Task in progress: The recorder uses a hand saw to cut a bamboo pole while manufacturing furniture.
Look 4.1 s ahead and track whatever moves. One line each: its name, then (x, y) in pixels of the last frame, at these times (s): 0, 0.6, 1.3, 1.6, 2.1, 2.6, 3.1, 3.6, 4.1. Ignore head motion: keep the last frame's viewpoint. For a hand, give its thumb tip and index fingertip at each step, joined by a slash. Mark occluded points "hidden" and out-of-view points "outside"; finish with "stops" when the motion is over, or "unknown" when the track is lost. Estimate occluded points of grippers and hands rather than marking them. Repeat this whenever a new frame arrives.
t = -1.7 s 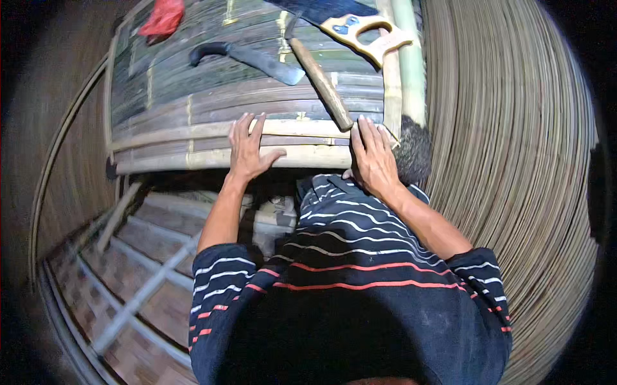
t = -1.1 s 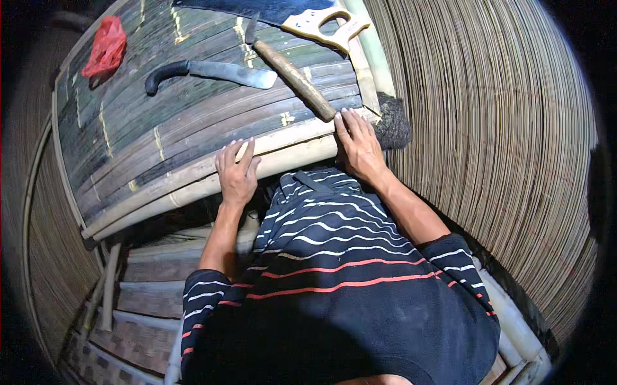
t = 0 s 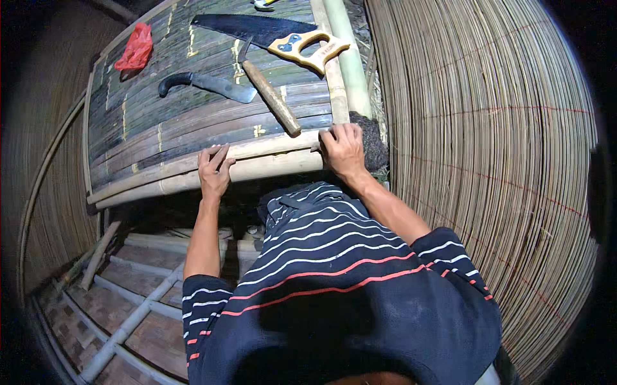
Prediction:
left hand: (232, 160)/(227, 146) (240, 160)/(232, 144) (245, 161)/(235, 145) (245, 165)/(235, 148) (252, 164)/(238, 146) (287, 155)/(267, 133) (288, 151)/(269, 131) (290, 151)/(268, 130) (307, 149)/(258, 122)
right hand: (322, 144)/(322, 133) (337, 148)/(346, 115) (320, 147)/(318, 131) (321, 149)/(319, 134) (338, 126)/(335, 119) (343, 116)/(349, 100) (329, 106)/(372, 74) (333, 110)/(374, 73) (335, 116)/(370, 73)

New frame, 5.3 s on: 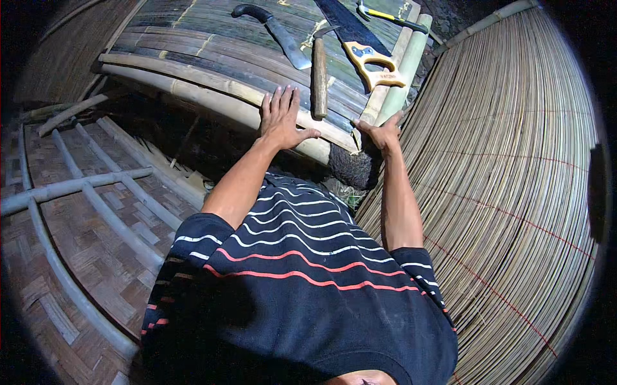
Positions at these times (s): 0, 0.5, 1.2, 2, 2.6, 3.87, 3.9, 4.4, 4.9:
left hand: (319, 134)/(294, 88) (319, 132)/(301, 91) (322, 140)/(312, 112) stops
right hand: (357, 124)/(405, 116) (356, 118)/(403, 114) (360, 121)/(404, 117) (369, 133)/(362, 119) (368, 131)/(360, 128) (369, 131)/(362, 125) (369, 129)/(362, 122) (335, 146)/(340, 130) (339, 149)/(352, 131)

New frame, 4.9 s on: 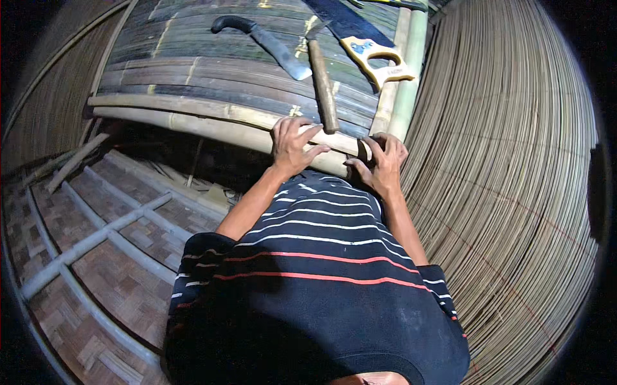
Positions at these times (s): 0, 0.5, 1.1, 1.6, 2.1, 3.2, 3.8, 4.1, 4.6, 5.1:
long pale split bamboo strip: (226, 110) (229, 112) (228, 112) (227, 112) (225, 111) (221, 111) (217, 106) (204, 112) (161, 133) (58, 88)
left hand: (327, 149)/(320, 128) (326, 149)/(319, 128) (326, 149)/(321, 129) (327, 149)/(320, 128) (331, 150)/(323, 129) (331, 149)/(323, 128) (225, 105)/(214, 113) (219, 106)/(222, 113) (145, 121)/(148, 123) (70, 100)/(58, 94)
right hand: (355, 160)/(366, 140) (368, 168)/(376, 150) (368, 163)/(373, 146) (369, 162)/(374, 142) (372, 161)/(377, 142) (370, 158)/(377, 139) (327, 146)/(341, 115) (327, 146)/(337, 116) (297, 177)/(296, 156) (424, 71)/(482, 53)

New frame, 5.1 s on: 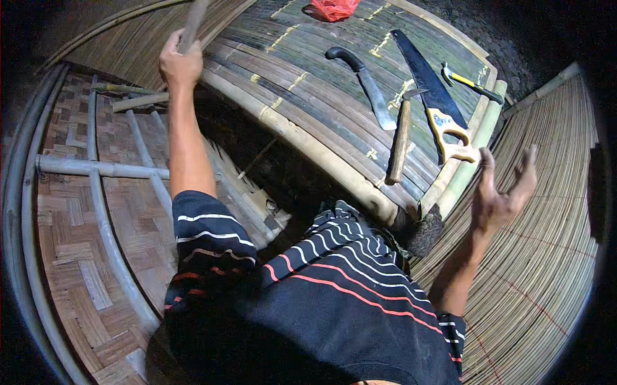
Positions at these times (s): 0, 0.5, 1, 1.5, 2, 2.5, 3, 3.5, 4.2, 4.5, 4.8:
long pale split bamboo strip: (193, 24) (299, 114) (291, 120) (306, 140) (310, 139) (317, 135) (313, 135) (312, 134) (301, 144) (297, 154) (293, 158)
left hand: (198, 41)/(189, 29) (245, 93)/(255, 76) (278, 114)/(275, 123) (255, 105)/(267, 104) (261, 103)/(271, 103) (276, 102)/(284, 101) (266, 100)/(279, 101) (266, 102)/(277, 101) (256, 117)/(261, 116) (253, 130)/(262, 127) (252, 132)/(253, 131)
right hand: (485, 151)/(528, 146) (448, 215)/(453, 201) (387, 191)/(400, 197) (352, 175)/(369, 180) (361, 181)/(372, 173) (365, 182)/(378, 174) (363, 181)/(376, 171) (366, 185)/(379, 176) (434, 202)/(426, 193) (434, 210)/(424, 190) (433, 211)/(421, 190)

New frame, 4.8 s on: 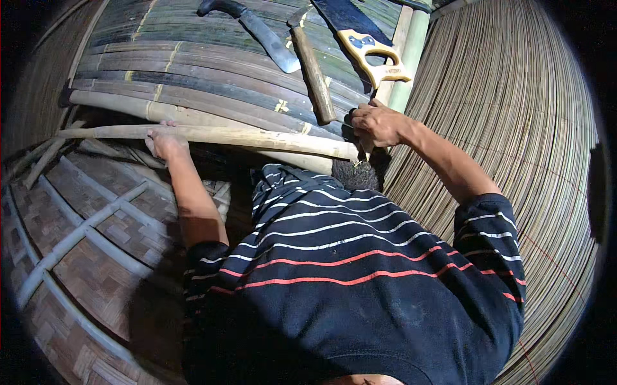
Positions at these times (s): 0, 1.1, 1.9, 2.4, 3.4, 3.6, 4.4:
long pale split bamboo strip: (202, 134) (210, 117) (208, 111) (210, 105) (227, 99) (223, 109) (219, 102)
left hand: (150, 130)/(151, 127) (159, 102)/(160, 101) (162, 96)/(163, 99) (168, 87)/(164, 89) (301, 132)/(306, 111) (298, 135)/(304, 115) (298, 141)/(304, 121)
right hand: (372, 143)/(352, 123) (368, 142)/(354, 128) (366, 142)/(355, 130) (374, 127)/(369, 117) (325, 164)/(344, 137) (326, 163)/(343, 138) (329, 150)/(340, 139)

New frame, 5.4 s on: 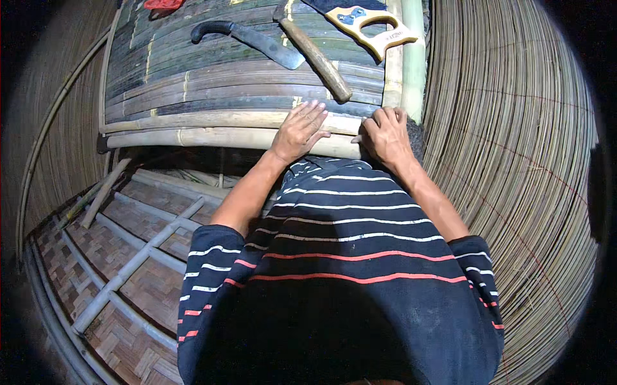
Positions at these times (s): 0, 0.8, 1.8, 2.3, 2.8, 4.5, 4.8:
long pale split bamboo strip: (229, 118) (242, 123) (229, 121) (229, 121) (229, 121) (256, 169) (254, 169)
left hand: (328, 134)/(329, 113) (326, 130)/(331, 112) (353, 139)/(359, 123) outside (301, 106)/(307, 97) (341, 157)/(340, 134) (258, 144)/(246, 144)
right hand: (367, 129)/(368, 122) (357, 129)/(359, 121) (403, 122)/(411, 110) (400, 118)/(413, 107) (410, 117)/(413, 106) stops

